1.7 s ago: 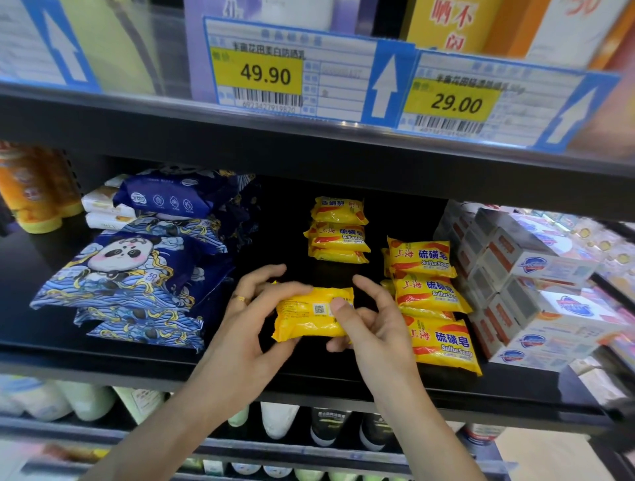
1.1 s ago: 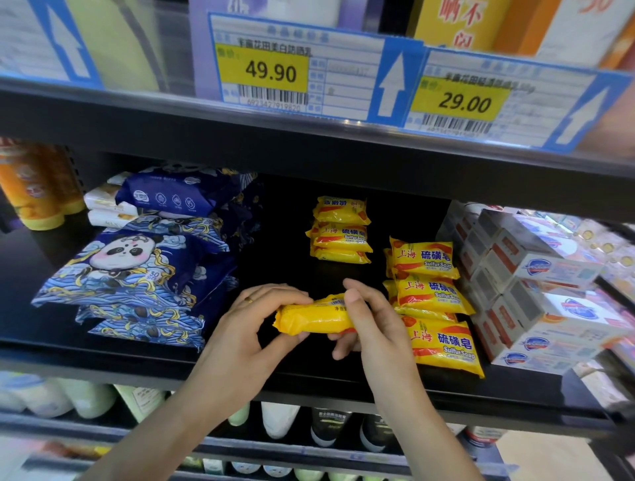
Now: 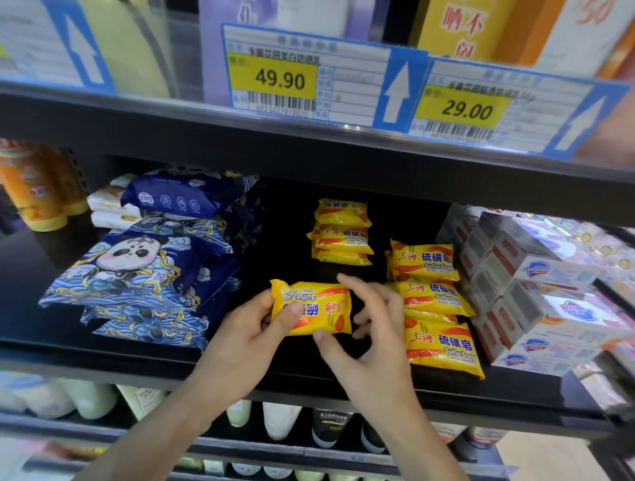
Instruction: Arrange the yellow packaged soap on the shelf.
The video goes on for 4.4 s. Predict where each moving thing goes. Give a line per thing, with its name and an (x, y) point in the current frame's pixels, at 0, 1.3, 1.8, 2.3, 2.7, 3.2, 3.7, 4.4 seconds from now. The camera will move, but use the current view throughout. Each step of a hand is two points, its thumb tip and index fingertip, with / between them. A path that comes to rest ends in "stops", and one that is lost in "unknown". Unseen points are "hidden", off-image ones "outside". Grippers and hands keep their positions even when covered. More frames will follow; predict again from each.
yellow sulfur soap packet: (312, 307) (416, 262) (438, 279) stops
yellow sulfur soap packet: (340, 238) (340, 238) (331, 240) (328, 251) (324, 307) (326, 308) (327, 312) (325, 313)
left hand: (298, 304)/(309, 295) (316, 340)/(316, 314) (312, 338)/(312, 315) (285, 287)/(294, 269) (305, 307)/(304, 305) (305, 310)/(308, 300) (279, 330)/(303, 274) (307, 322)/(316, 291)
right hand: (316, 337)/(338, 280) (382, 258)/(382, 235) (343, 256)/(334, 227) (329, 270)/(317, 224) (305, 333)/(317, 269) (343, 304)/(347, 280) (349, 299)/(354, 279) (361, 290)/(341, 291)

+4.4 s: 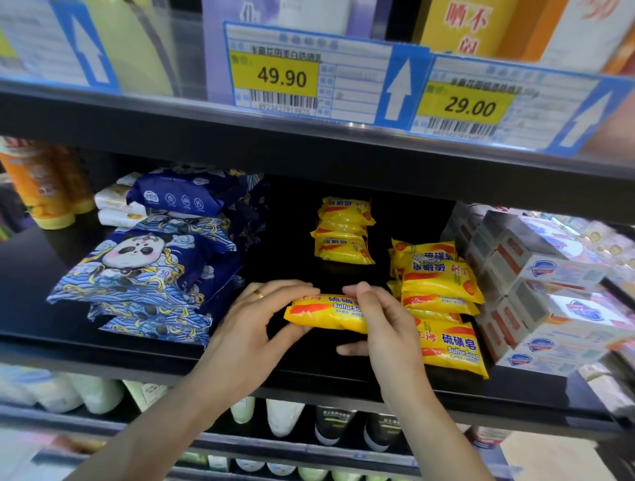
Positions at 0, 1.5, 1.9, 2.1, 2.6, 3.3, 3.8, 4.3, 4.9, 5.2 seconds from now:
yellow sulfur soap packet: (327, 311) (336, 304) (328, 308) (325, 311) (320, 310) (316, 307) (314, 309) (427, 308) (442, 330) (443, 329)
left hand: (309, 320)/(319, 290) (281, 315)/(297, 262) (304, 334)/(315, 287) (306, 333)/(316, 292) (308, 326)/(318, 295) (304, 315)/(303, 290) (296, 302)/(301, 282) (310, 330)/(315, 310) (316, 337)/(319, 315) (311, 330)/(313, 314)
right hand: (363, 288)/(344, 289) (354, 298)/(353, 297) (345, 299)/(343, 289) (343, 297)/(356, 277) (349, 290)/(342, 282) (352, 298)/(352, 283) (306, 337)/(304, 280) (426, 337)/(406, 292) (426, 360)/(409, 297) (351, 288)/(344, 260)

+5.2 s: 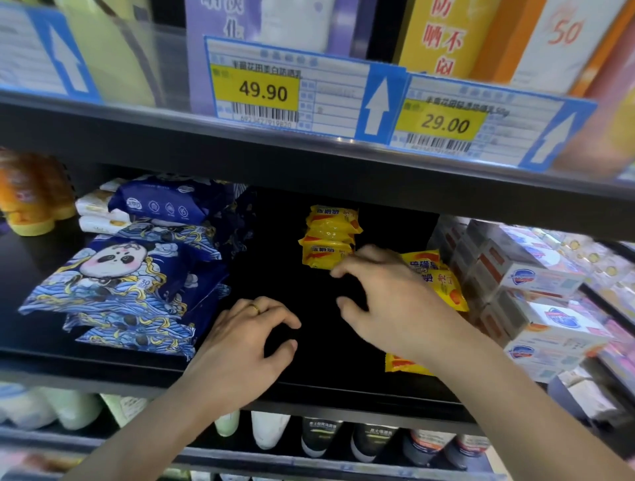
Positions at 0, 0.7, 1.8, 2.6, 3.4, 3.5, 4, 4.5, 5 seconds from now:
yellow sulfur soap packet: (326, 256) (324, 267) (296, 311) (305, 319) (296, 307) (295, 308) (300, 316) (307, 311) (301, 322)
left hand: (297, 340)/(299, 323) (295, 335)/(296, 316) (286, 307)/(291, 297) (285, 341)/(301, 301) (284, 311)/(291, 296) (282, 312)/(289, 298) (285, 312)/(292, 300) (275, 338)/(294, 279) (292, 341)/(307, 308)
right hand: (338, 297)/(330, 268) (333, 289)/(329, 256) (321, 308)/(324, 285) (332, 299)/(350, 278) (328, 310)/(336, 284) (324, 313)/(330, 287) (325, 311)/(325, 297) (333, 303)/(344, 282) (328, 302)/(329, 291)

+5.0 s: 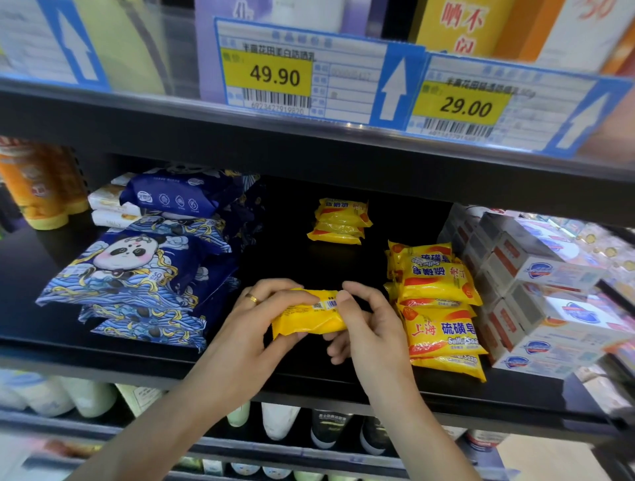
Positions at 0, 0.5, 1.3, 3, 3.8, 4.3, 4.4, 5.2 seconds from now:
yellow sulfur soap packet: (312, 314) (311, 303) (330, 287) hidden (428, 247) stops
yellow sulfur soap packet: (342, 210) (342, 210) (342, 210) (338, 211) (318, 256) (298, 303) (298, 305) (313, 310)
left hand: (302, 334)/(318, 301) (302, 312)/(303, 294) (269, 286)/(302, 303) (276, 328)/(301, 312) (278, 285)/(283, 268) (294, 302)/(295, 290) (294, 305)/(296, 293) (287, 329)/(305, 283)
right hand: (338, 295)/(339, 284) (335, 309)/(350, 271) (335, 311)/(324, 258) (350, 225)/(341, 199) (329, 275)/(323, 232) (304, 320)/(342, 264) (319, 305)/(339, 270) (338, 296)/(332, 292)

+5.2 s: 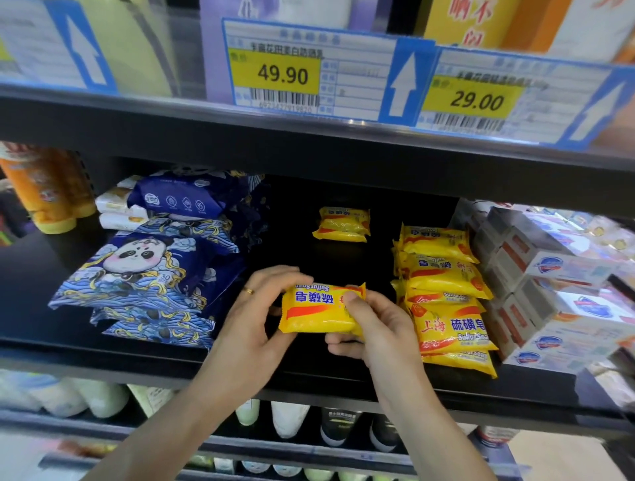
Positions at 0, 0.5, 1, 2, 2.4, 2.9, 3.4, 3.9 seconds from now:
yellow sulfur soap packet: (321, 308) (322, 304) (309, 296) (322, 300) (321, 309) (310, 304) (312, 306) (440, 252)
left hand: (296, 328)/(313, 282) (302, 316)/(311, 288) (296, 302)/(299, 285) (284, 321)/(305, 268) (307, 324)/(317, 295) (305, 308)/(295, 278) (277, 287)/(284, 265) (304, 323)/(313, 304)
right hand: (346, 294)/(340, 290) (371, 277)/(346, 273) (334, 308)/(343, 280) (347, 294)/(364, 275) (352, 288)/(353, 277) (325, 323)/(346, 279) (314, 329)/(307, 280) (435, 268)/(431, 236)

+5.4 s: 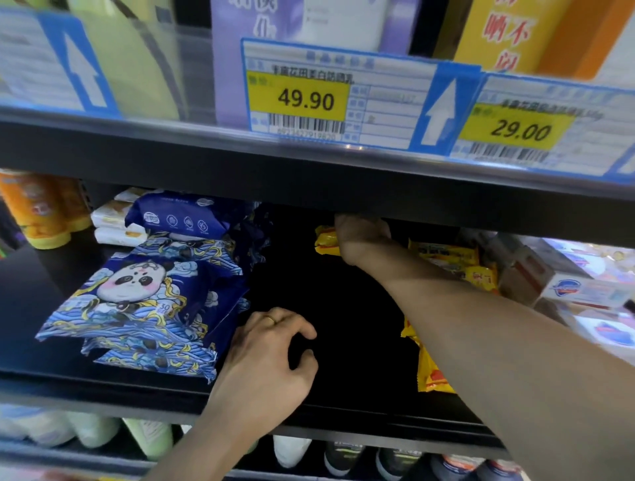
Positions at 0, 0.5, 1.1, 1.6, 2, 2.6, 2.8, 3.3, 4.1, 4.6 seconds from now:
yellow sulfur soap packet: (342, 233) (328, 321) (329, 332) (342, 329) (336, 335) (326, 324) (320, 324) (325, 331) (330, 332) (335, 337)
left hand: (312, 348)/(314, 333) (297, 302)/(313, 303) (309, 330)/(314, 317) (283, 352)/(310, 289) (310, 355)/(328, 321) (306, 334)/(311, 311) (303, 330)/(306, 313) (306, 323)/(305, 299) (301, 353)/(324, 309) (315, 354)/(325, 318)
right hand: (340, 229)/(339, 218) (344, 345)/(327, 293) (348, 324)/(341, 311) (366, 320)/(355, 311) (365, 316)/(361, 304) (351, 336)/(359, 300) (338, 340)/(361, 299) (346, 333)/(342, 321) (356, 322)/(361, 302) (361, 323)/(357, 303)

